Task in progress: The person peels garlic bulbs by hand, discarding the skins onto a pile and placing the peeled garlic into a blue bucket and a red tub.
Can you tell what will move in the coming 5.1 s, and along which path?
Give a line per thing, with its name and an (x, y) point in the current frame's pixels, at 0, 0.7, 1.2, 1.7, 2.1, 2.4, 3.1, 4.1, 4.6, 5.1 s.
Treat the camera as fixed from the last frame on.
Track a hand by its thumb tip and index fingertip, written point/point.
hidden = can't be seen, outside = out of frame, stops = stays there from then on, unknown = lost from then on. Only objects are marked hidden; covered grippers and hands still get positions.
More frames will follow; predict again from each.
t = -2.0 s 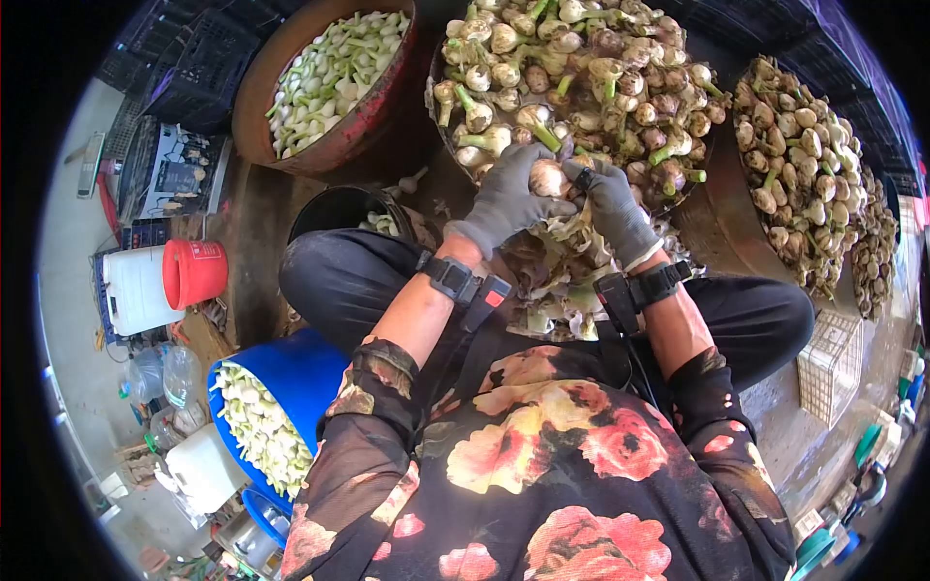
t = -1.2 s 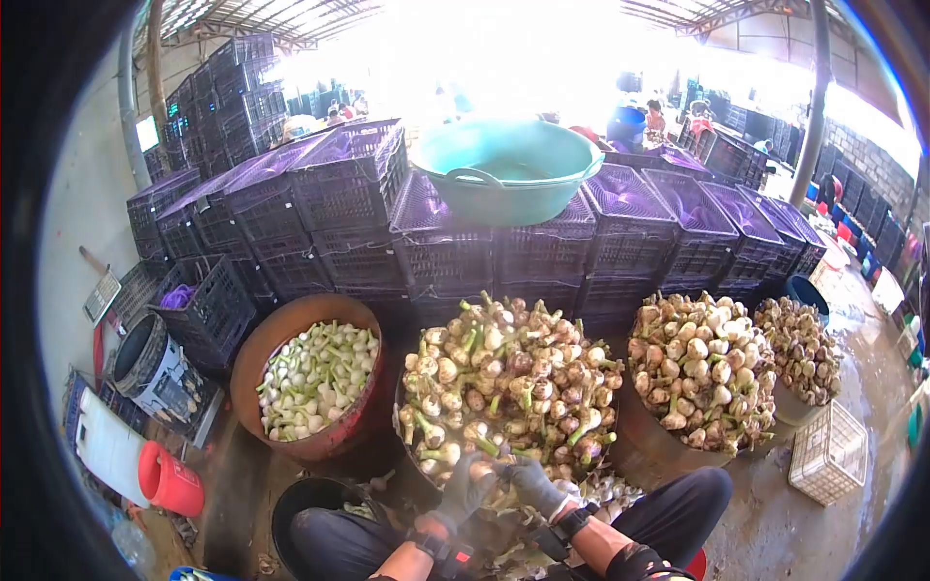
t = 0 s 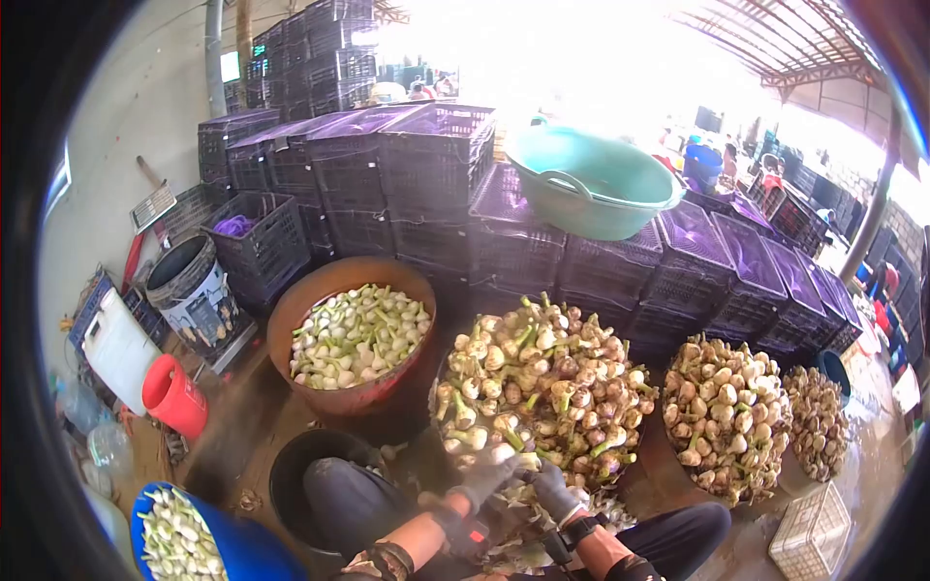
garlic bulb: (504, 458) (504, 461) (510, 455) (502, 456) (507, 462) (483, 443) hidden hidden hidden hidden
strip of garlic skin: hidden hidden hidden (511, 484) (528, 496) (553, 496) hidden hidden hidden hidden
left hand: (515, 459)/(511, 452) (502, 447)/(493, 451) (489, 440)/(489, 440) (498, 454)/(491, 448) (490, 455)/(492, 452) (460, 435)/(466, 433) (455, 426)/(469, 428) (535, 488)/(526, 445) (543, 488)/(534, 449) (528, 479)/(521, 458)
right hand: (524, 475)/(521, 467) (522, 479)/(518, 469) (581, 452)/(570, 454) (522, 471)/(536, 452) (537, 482)/(528, 484) (562, 508)/(560, 504) (519, 487)/(512, 482) (527, 462)/(535, 454) (541, 467)/(537, 467) (537, 476)/(531, 467)

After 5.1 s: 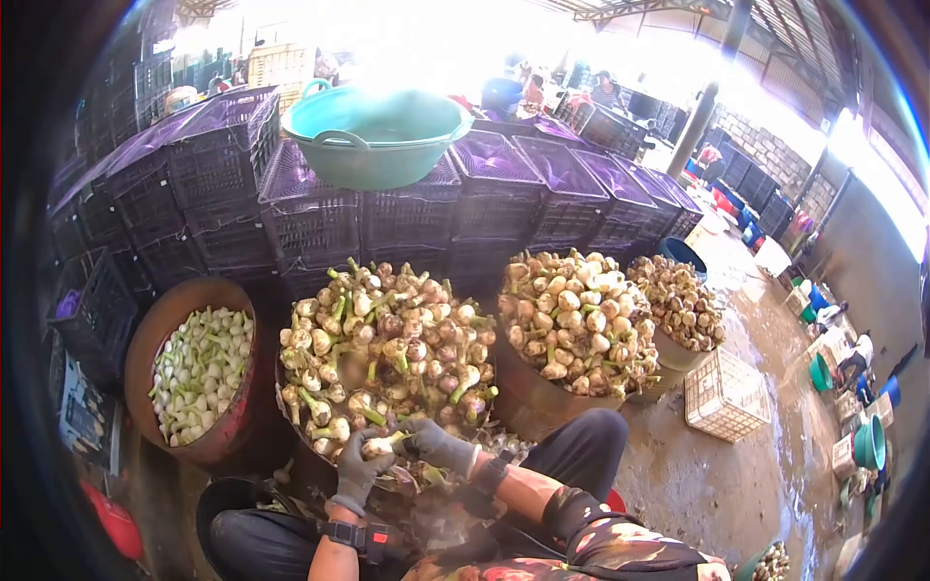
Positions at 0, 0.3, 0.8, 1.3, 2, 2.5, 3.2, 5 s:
garlic bulb: (378, 449) (380, 452) (384, 450) (366, 434) (356, 436) (340, 429) hidden hidden
left hand: (392, 454)/(376, 435) (361, 436)/(381, 434) (369, 441)/(379, 442) (374, 429)/(364, 436) (352, 444)/(348, 430) (321, 427)/(333, 421) (291, 439)/(289, 438) (345, 437)/(369, 444)
right hand: (398, 447)/(388, 440) (410, 451)/(396, 435) (412, 453)/(405, 448) (392, 446)/(387, 439) (419, 425)/(421, 429) (420, 470)/(414, 455) (386, 455)/(382, 453) (397, 452)/(388, 442)

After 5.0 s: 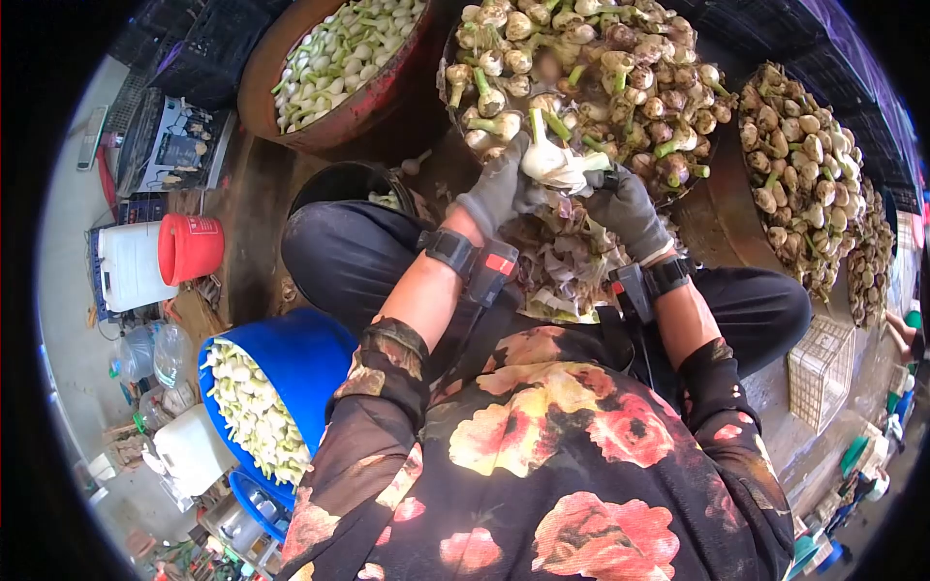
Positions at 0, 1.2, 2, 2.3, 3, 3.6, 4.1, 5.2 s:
garlic bulb: (543, 160) (552, 176) hidden hidden hidden hidden hidden hidden
garlic bulb: hidden hidden hidden hidden hidden (584, 146) (578, 160) (557, 151)
small dark-handled knife: (606, 179) hidden hidden hidden hidden (618, 132) (604, 159) (617, 170)
left hand: (524, 130)/(550, 152) (551, 167)/(548, 158) (464, 103)/(478, 96) (508, 112)/(511, 109) (530, 142)/(535, 142) (602, 161)/(591, 140) (592, 182)/(582, 137) (539, 124)/(555, 144)
right hand: (587, 177)/(580, 158) (578, 172)/(577, 160) (563, 136)/(567, 130) (587, 138)/(583, 134) (597, 172)/(591, 164) (604, 119)/(602, 110) (591, 149)/(587, 148) (591, 181)/(588, 175)

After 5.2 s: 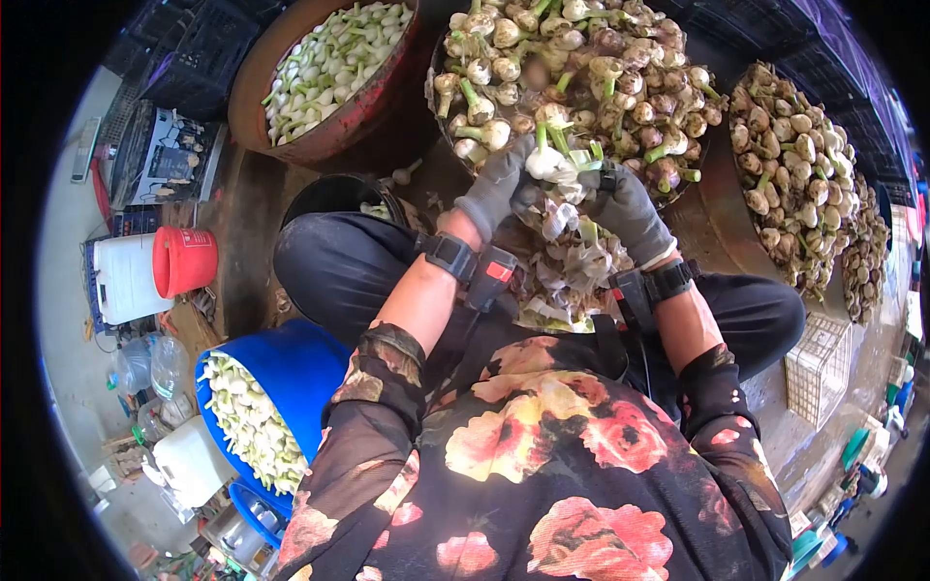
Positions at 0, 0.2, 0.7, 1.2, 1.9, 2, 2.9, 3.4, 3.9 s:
garlic bulb: (545, 161) (551, 157) (519, 154) (553, 184) (496, 158) (427, 175) hidden hidden hidden
garlic bulb: hidden hidden hidden hidden hidden hidden (554, 183) (549, 181) (537, 169)
small dark-handled knife: (606, 179) (606, 178) hidden hidden hidden hidden (577, 175) hidden hidden
left hand: (526, 135)/(543, 154) (531, 136)/(528, 138) (503, 146)/(505, 147) (552, 175)/(540, 166) (484, 143)/(491, 139) (427, 162)/(428, 154) (571, 200)/(561, 153) (553, 166)/(554, 158) (518, 141)/(537, 164)
right hand: (580, 191)/(576, 185) (585, 182)/(579, 170) (573, 216)/(568, 203) (573, 184)/(580, 179) (571, 234)/(567, 227) (578, 219)/(571, 211) (565, 160)/(565, 171) (575, 183)/(567, 179) (569, 189)/(561, 180)

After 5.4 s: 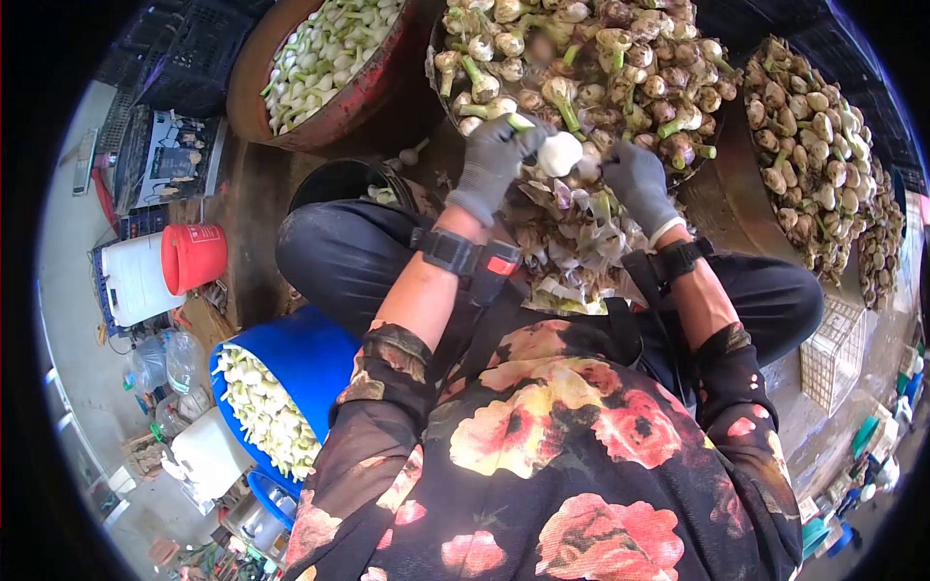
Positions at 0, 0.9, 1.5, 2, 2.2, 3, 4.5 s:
garlic bulb: (558, 153) (361, 12) hidden hidden hidden hidden hidden
garlic bulb: (589, 164) (586, 153) (575, 148) (571, 155) (564, 150) (538, 138) hidden
left hand: (541, 130)/(540, 129) (367, 44)/(393, 34) (549, 135)/(524, 106) (577, 179)/(577, 124) (576, 173)/(568, 128) (565, 145)/(537, 124) (443, 90)/(472, 85)
right hand: (607, 165)/(609, 162) (601, 146)/(589, 130) (581, 129)/(577, 131) (587, 138)/(583, 147) (594, 150)/(586, 150) (587, 166)/(583, 158) (554, 149)/(542, 143)

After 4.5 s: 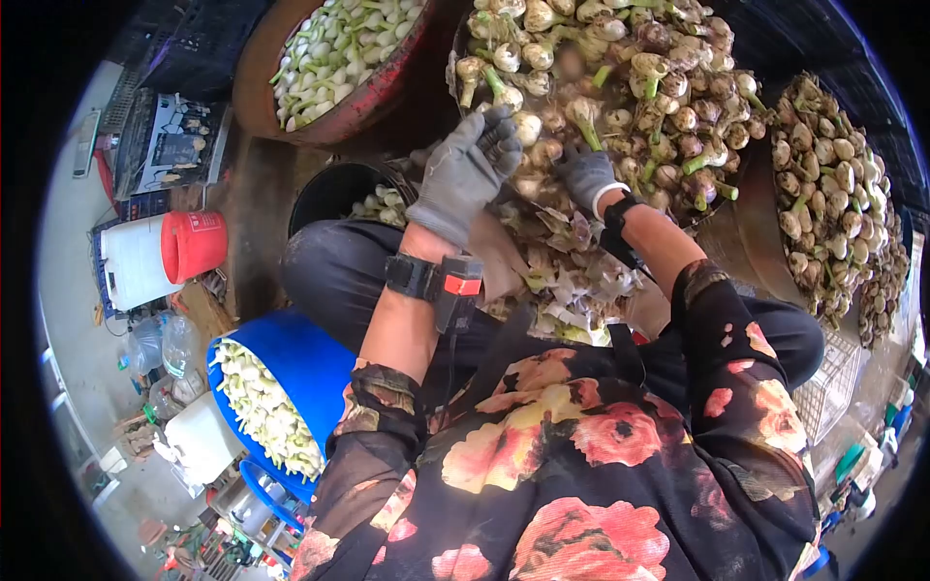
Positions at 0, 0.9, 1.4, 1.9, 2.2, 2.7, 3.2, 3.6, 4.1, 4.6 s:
purplish garlic bulb: hidden (585, 193) (566, 181) (565, 170) (566, 176) (491, 85) hidden hidden hidden hidden
garlic bulb: hidden hidden hidden hidden hidden hidden hidden (598, 175) (594, 194) (583, 180)
strip of garlic skin: hidden hidden hidden (612, 182) (609, 181) (630, 209) hidden hidden hidden hidden
left hand: (469, 116)/(501, 112) (605, 226)/(590, 164) (541, 150)/(586, 162) (537, 146)/(565, 160) (568, 144)/(545, 152) (433, 85)/(457, 83) (438, 89)/(470, 82) (576, 176)/(563, 128) (603, 218)/(600, 164) (584, 174)/(593, 166)
right hand: (574, 174)/(563, 166) (617, 193)/(615, 199) (602, 199)/(600, 186) (613, 204)/(606, 195) (610, 208)/(603, 197) (667, 257)/(670, 230) (606, 180)/(600, 171) (632, 180)/(621, 162) (616, 190)/(615, 189) (608, 197)/(611, 182)

